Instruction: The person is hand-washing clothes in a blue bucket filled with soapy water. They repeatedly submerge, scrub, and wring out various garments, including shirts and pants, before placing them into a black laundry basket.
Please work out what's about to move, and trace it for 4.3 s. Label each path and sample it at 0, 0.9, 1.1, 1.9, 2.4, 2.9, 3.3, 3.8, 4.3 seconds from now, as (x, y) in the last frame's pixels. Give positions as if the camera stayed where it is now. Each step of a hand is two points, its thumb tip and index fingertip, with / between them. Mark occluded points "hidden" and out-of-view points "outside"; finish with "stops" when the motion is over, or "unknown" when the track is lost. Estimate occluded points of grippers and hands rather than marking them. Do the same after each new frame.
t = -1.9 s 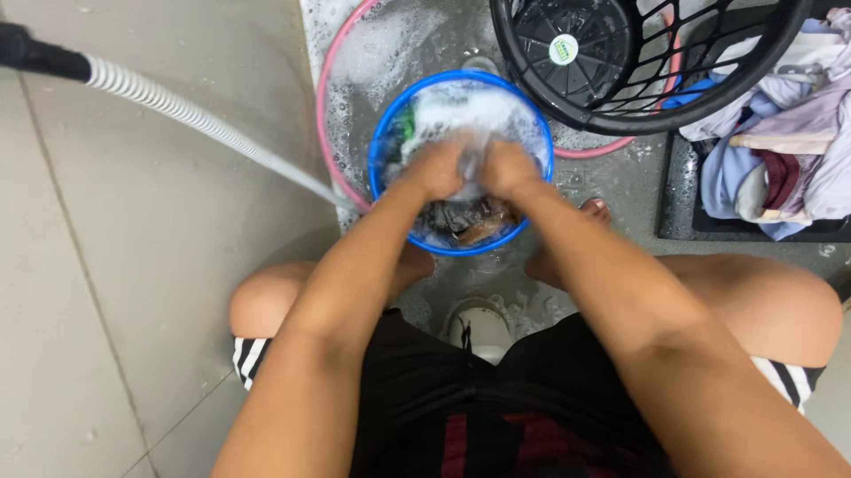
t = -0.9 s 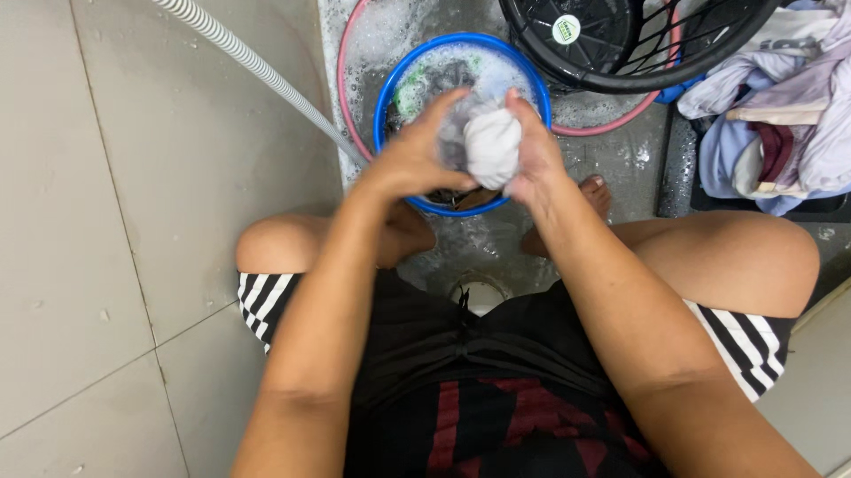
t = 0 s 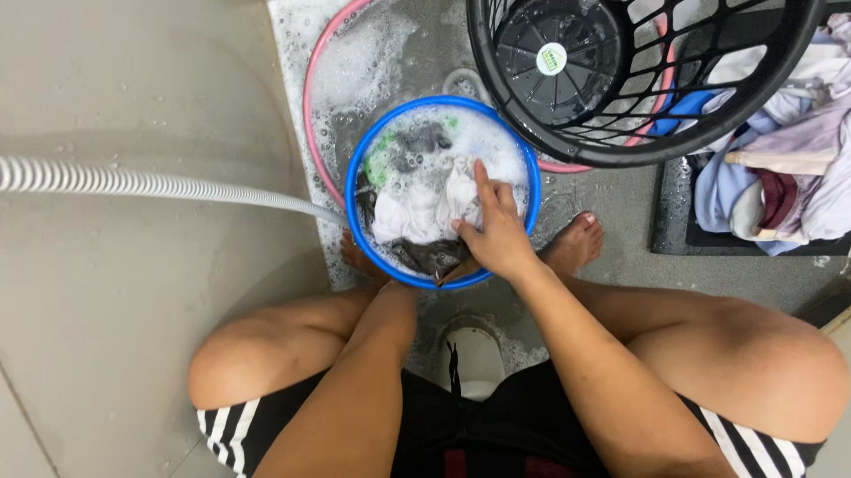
white garment: (460, 194) (463, 244) (464, 244) (462, 243) (462, 243) (462, 243) (462, 243) (433, 237) (436, 251)
pink hose: (307, 93) (215, 114) (183, 75) (235, 69) (332, 74) (321, 130) (301, 88) (266, 91) (260, 90)
left hand: (418, 301)/(409, 286) (438, 274)/(412, 268) (430, 269)/(430, 254) (452, 260)/(450, 253) (385, 287)/(384, 278) unknown
right hand: (456, 227)/(482, 161) (475, 228)/(485, 185) (481, 239)/(477, 213) (318, 232)/(323, 201) (380, 260)/(381, 243) (406, 295)/(403, 286) (432, 273)/(426, 253) (461, 233)/(461, 177) (462, 233)/(466, 193)

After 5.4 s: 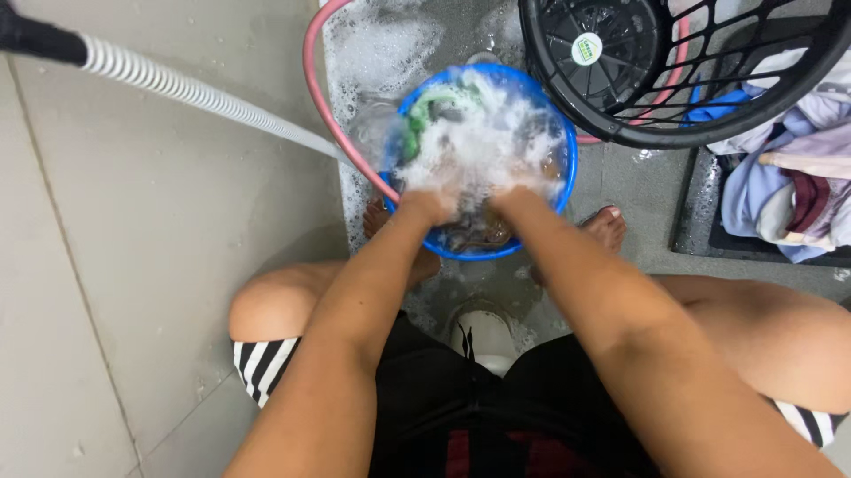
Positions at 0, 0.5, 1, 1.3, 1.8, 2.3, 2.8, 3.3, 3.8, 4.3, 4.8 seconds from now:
white garment: (476, 166) (515, 181) (525, 194) (531, 199) (500, 189) (568, 185) (550, 191) (488, 151) (482, 175) (535, 180) (564, 189)
left hand: (455, 196)/(459, 176) (481, 129)/(482, 108) (512, 130)/(501, 111) (505, 176)/(511, 130) (444, 107)/(445, 107) (521, 196)/(510, 134) (513, 140)/(498, 147) (475, 188)/(472, 181) (459, 201)/(461, 190) (547, 207)/(500, 112) (544, 145)/(541, 119)
right hand: (487, 190)/(488, 175) (553, 121)/(580, 121) (591, 189)/(581, 157) (528, 165)/(544, 144) (554, 162)/(582, 111) (583, 143)/(586, 141) (576, 187)/(585, 121) (496, 189)/(505, 164) (498, 193)/(498, 167) (532, 186)/(538, 155) (563, 230)/(616, 139)

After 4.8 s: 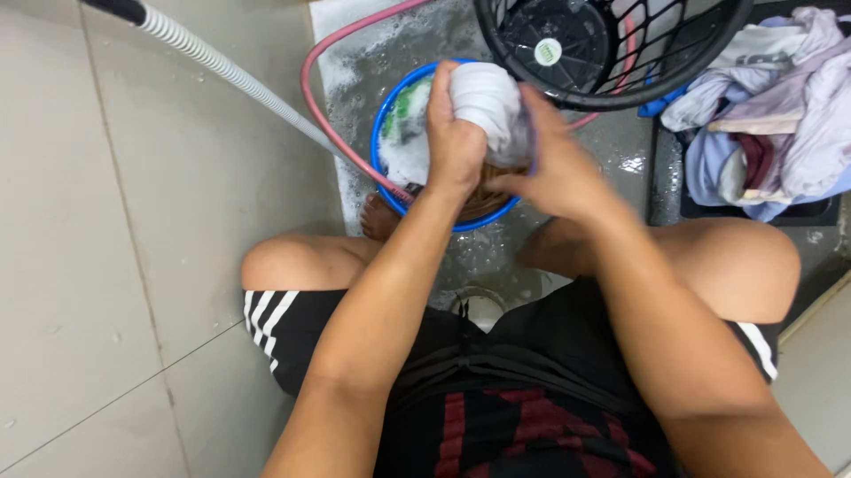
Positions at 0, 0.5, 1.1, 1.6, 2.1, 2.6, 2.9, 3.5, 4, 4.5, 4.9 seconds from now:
white garment: (488, 109) (481, 116) (482, 127) (477, 144) (691, 75) (814, 80) (784, 81) (775, 79) stops
white garment: hidden hidden hidden hidden hidden hidden hidden (434, 154) (430, 147) (482, 75) (471, 101)
left hand: (484, 100)/(476, 76) (451, 110)/(456, 91) (522, 193)/(533, 190) (499, 223)/(512, 223) (631, 59)/outside (830, 79)/outside (590, 115)/(594, 87) (401, 163)/(404, 147) (408, 160)/(417, 142) (454, 113)/(440, 106) (461, 125)/(444, 85)
right hand: (509, 168)/(533, 83) (493, 124)/(517, 82) (480, 112)/(465, 120) (473, 151)/(460, 142) (707, 106)/(727, 63) (772, 120)/(815, 96) (763, 103)/(820, 77) (455, 151)/(447, 133) (443, 141)/(453, 132) (543, 19)/(532, 8) (526, 74)/(529, 56)

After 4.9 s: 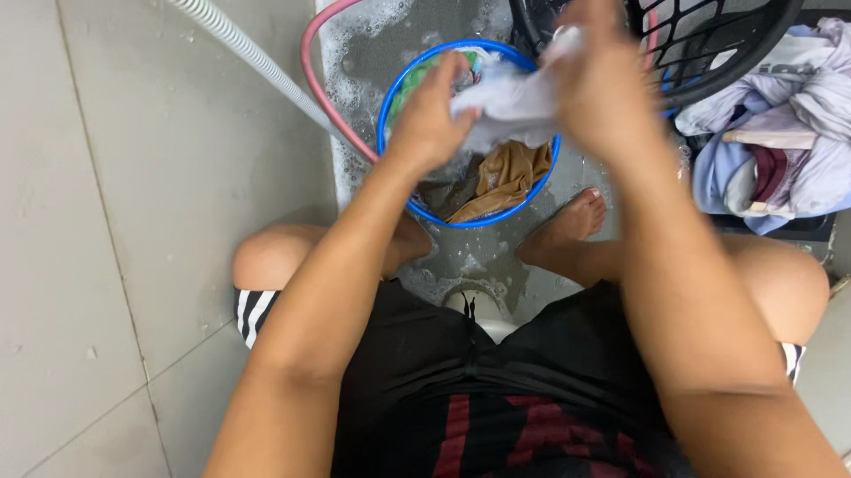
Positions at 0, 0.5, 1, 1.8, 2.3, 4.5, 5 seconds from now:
white garment: (508, 101) (461, 179) (473, 150) (529, 111) (534, 104) hidden (842, 142)
left hand: (481, 119)/(467, 73) (447, 197)/(457, 152) (463, 181)/(469, 123) (522, 108)/(505, 78) (487, 103)/(472, 77) (600, 154)/(596, 115) (488, 182)/(475, 154)
right hand: (561, 69)/(566, 48) (486, 175)/(481, 143) (491, 156)/(501, 139) (510, 132)/(516, 100) (571, 136)/(552, 55) unknown

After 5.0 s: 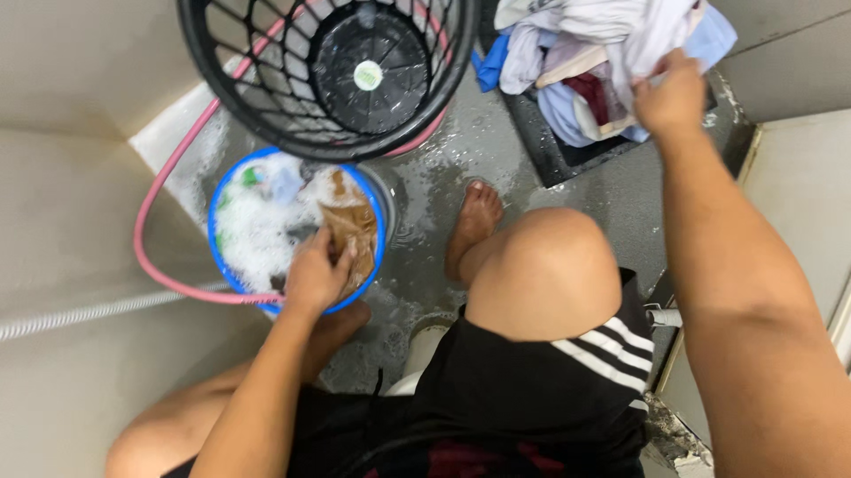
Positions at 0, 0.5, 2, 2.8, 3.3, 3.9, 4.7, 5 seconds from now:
white garment: (658, 37) (653, 61) stops
brown pants with white pockets: (351, 236) (343, 237) (232, 278) (343, 246) (333, 251) (207, 310) (291, 241) (281, 239)
left hand: (352, 249)/(331, 229) (318, 232)/(310, 208) (153, 239)/(139, 215) (332, 239)/(315, 218) (319, 251)/(300, 219) (250, 266)/(137, 218) (161, 177)/(175, 169) (283, 255)/(246, 201)
right hand: (636, 85)/(659, 74) (388, 224)/(361, 172) (281, 263)/(267, 258) (345, 191)/(363, 163) (334, 216)/(348, 208) (225, 213)/(216, 154) unknown

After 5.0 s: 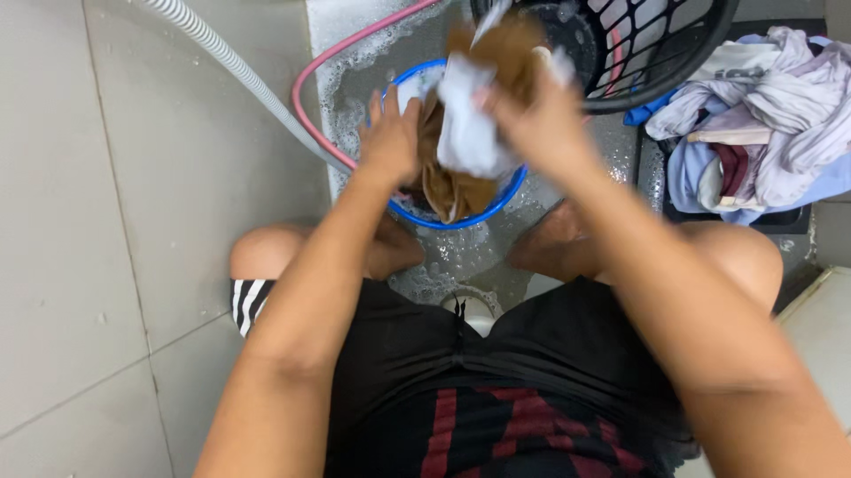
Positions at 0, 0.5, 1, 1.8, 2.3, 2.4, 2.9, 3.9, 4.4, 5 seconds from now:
brown pants with white pockets: (476, 122) (461, 149) (451, 188) (502, 100) (454, 132) (451, 137) (476, 180) (496, 87) (483, 125) (504, 114)
left hand: (425, 153)/(427, 92) (435, 205)/(431, 158) (438, 206)/(428, 189) (474, 174)/(452, 108) (429, 197)/(430, 119) (420, 189)/(441, 121) (429, 216)/(438, 189) (464, 181)/(408, 108) (435, 59)/(438, 43) (431, 120)/(435, 87)
right hand: (479, 101)/(507, 52) (459, 189)/(469, 145) (470, 207)/(474, 182) (507, 103)/(505, 60) (469, 182)/(464, 107) (466, 191)/(468, 107) (466, 213)/(468, 201) (496, 126)/(503, 93) (521, 207)/(547, 125) (567, 76)/(591, 72)

